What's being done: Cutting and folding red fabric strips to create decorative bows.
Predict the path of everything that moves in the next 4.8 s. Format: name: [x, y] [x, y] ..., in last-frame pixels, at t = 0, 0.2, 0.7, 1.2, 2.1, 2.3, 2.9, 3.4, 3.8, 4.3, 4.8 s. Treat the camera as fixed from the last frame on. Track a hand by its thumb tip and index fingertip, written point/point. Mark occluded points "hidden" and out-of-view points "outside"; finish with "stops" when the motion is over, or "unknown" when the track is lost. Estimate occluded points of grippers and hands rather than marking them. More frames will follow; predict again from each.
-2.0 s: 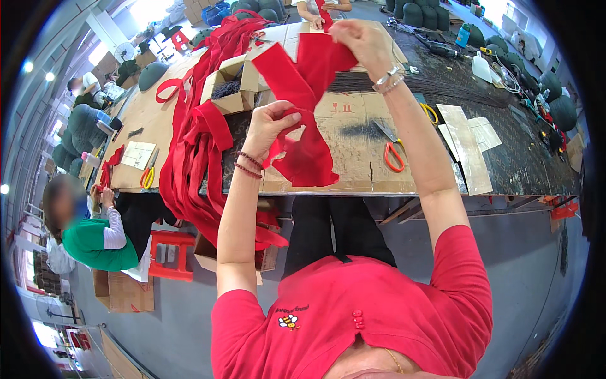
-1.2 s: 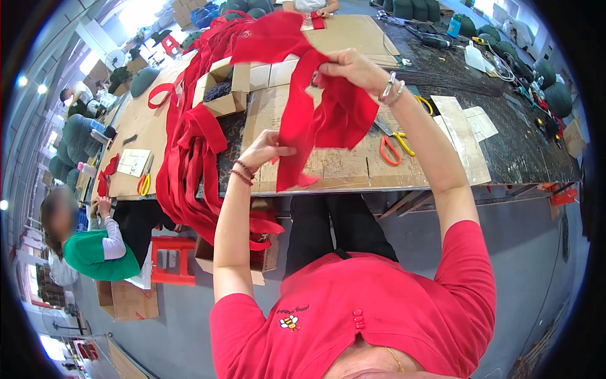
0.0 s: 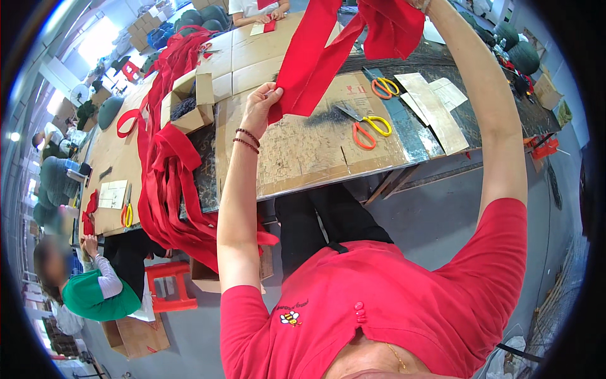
red fabric bow: [365, 24] [383, 20] [409, 14] [424, 23] outside outside [328, 34] [327, 36] [325, 34] [320, 36] [320, 36]
left hand: [280, 88]/[282, 87] [281, 85]/[283, 83] [285, 91]/[288, 89] [284, 129]/[287, 129] [291, 157]/[291, 156] [292, 161]/[291, 159] [291, 165]/[290, 163] [290, 166]/[289, 164] [293, 165]/[292, 162] [288, 166]/[288, 164] [287, 164]/[287, 162]
right hand: outside outside outside [422, 9]/[427, 12] outside outside [364, 42]/[364, 42] [337, 41]/[346, 44] [332, 43]/[335, 39] [347, 41]/[346, 44] [365, 36]/[364, 37]

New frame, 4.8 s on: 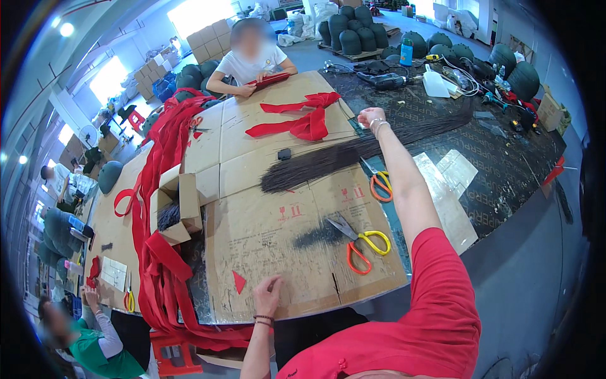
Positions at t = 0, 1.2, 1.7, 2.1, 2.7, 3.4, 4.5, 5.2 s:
red fabric bow: [314, 116] [314, 116] [310, 118] [306, 111] [324, 95] [364, 39] [408, 86] [313, 127]
right hand: [363, 110]/[362, 112] [343, 121]/[345, 125] [316, 116]/[319, 122] [305, 113]/[310, 107] [336, 102]/[335, 89] [384, 53]/[383, 40] [410, 78]/[415, 73] [348, 139]/[350, 133]

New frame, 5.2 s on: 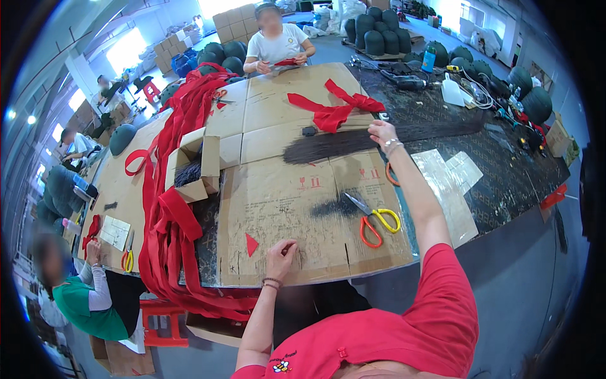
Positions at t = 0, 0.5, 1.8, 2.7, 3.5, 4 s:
long red fabric strip: [181, 213] [181, 213] [171, 200] [254, 277] [262, 278] [263, 278]
long rectangular cardboard template: [447, 197] [447, 197] [447, 197] [446, 192] [441, 194] [431, 175]
left hand: [294, 246]/[293, 243] [284, 240]/[288, 238] [154, 184]/[159, 184] [266, 292]/[266, 283] [264, 294]/[268, 287] [265, 294]/[269, 288]
right hand: [368, 125]/[370, 120] [420, 196]/[414, 191] [380, 233]/[385, 225] [450, 212]/[466, 207] [452, 211]/[466, 209] [448, 198]/[452, 194]

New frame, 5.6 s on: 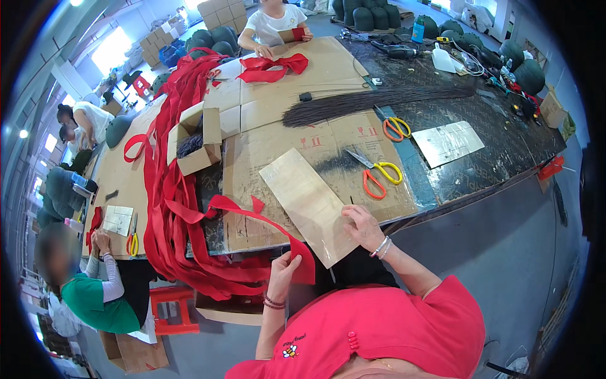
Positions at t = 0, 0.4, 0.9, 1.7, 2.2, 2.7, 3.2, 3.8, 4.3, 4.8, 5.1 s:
red fabric bow: [274, 67] [274, 67] [274, 67] [274, 67] [274, 67] [287, 80] [276, 78] [319, 160] [296, 183] [298, 201] [314, 200]
long red fabric strip: [289, 242] [289, 238] [291, 237] [289, 225] [270, 225] [284, 237] [287, 232] [232, 224] stops
long rectangular cardboard template: [311, 206] [310, 205] [311, 206] [301, 180] [299, 171] [326, 233] stops
left hand: [300, 257]/[304, 251] [301, 257]/[305, 251] [303, 253]/[307, 247] [323, 245]/[316, 229] [322, 250]/[318, 240] [278, 90]/[274, 88] [279, 87]/[273, 87] [322, 195]/[314, 175] [256, 187]/[263, 177] [218, 197]/[227, 191] [178, 221]/[188, 213]
right hand: [348, 226]/[347, 214] [347, 228]/[346, 217] [346, 225]/[346, 216] [315, 232]/[310, 223] [315, 237]/[309, 228] [316, 239]/[311, 234] [317, 231]/[313, 228] [320, 188]/[311, 178] [322, 198]/[323, 188] [326, 208]/[332, 199] [335, 197]/[340, 192]

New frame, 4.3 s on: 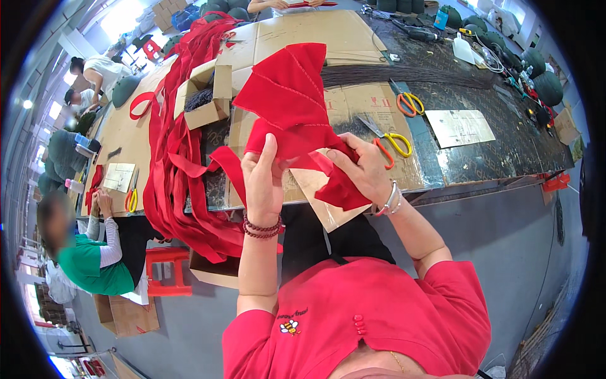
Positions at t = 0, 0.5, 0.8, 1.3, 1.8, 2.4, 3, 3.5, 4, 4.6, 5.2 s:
red fabric bow: [308, 128] [308, 147] [323, 151] [322, 137] [310, 135] [305, 146] [314, 135] [368, 136] [479, 130] [485, 137] [485, 137]
long red fabric strip: [230, 169] [230, 169] [230, 169] [230, 169] [230, 169] [230, 169] [230, 169] [230, 169] [230, 169] [230, 169] [242, 180]
left hand: [264, 135]/[272, 127] [223, 144]/[233, 139] [179, 170]/[190, 162] [203, 195]/[198, 193] [297, 157]/[300, 144] [277, 145]/[283, 144] [287, 134]/[291, 131] [351, 173]/[355, 156] [392, 203]/[395, 205] [297, 183]/[295, 178] [266, 205]/[258, 195]
right hand: [331, 154]/[332, 145] [334, 165]/[340, 158] [344, 156]/[350, 152] [342, 142]/[350, 140] [335, 141]/[339, 138] [333, 152]/[336, 147] [332, 110]/[327, 110] [386, 130]/[373, 131] [488, 115]/[488, 114] [481, 145]/[480, 144] [374, 163]/[374, 158]

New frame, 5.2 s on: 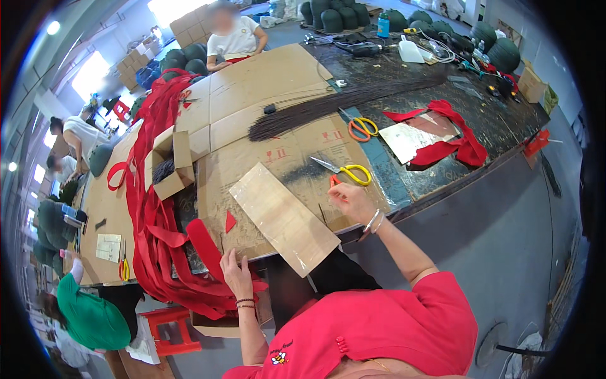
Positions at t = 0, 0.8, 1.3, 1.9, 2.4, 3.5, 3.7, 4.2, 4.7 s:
red fabric bow: [453, 133] [453, 133] [453, 133] [453, 133] [460, 141] [434, 126] [444, 97] [235, 199] [197, 267]
long red fabric strip: [206, 248] [204, 239] [181, 220] [236, 178] [231, 194] [225, 197] [232, 189] [221, 206] [208, 227]
left hand: [243, 259]/[234, 251] [221, 254]/[208, 250] [192, 233]/[187, 233] [245, 180]/[230, 170] [233, 209]/[234, 207] [218, 221]/[216, 218] [231, 218]/[227, 214] [235, 226]/[239, 205] [206, 279]/[203, 270]
right hand: [333, 200]/[334, 194] [309, 231]/[309, 213] [297, 236]/[300, 205] [358, 181]/[368, 162] [477, 165]/[487, 163] [461, 129]/[469, 128] [454, 98]/[458, 90] [286, 223]/[279, 198] [224, 286]/[216, 269]

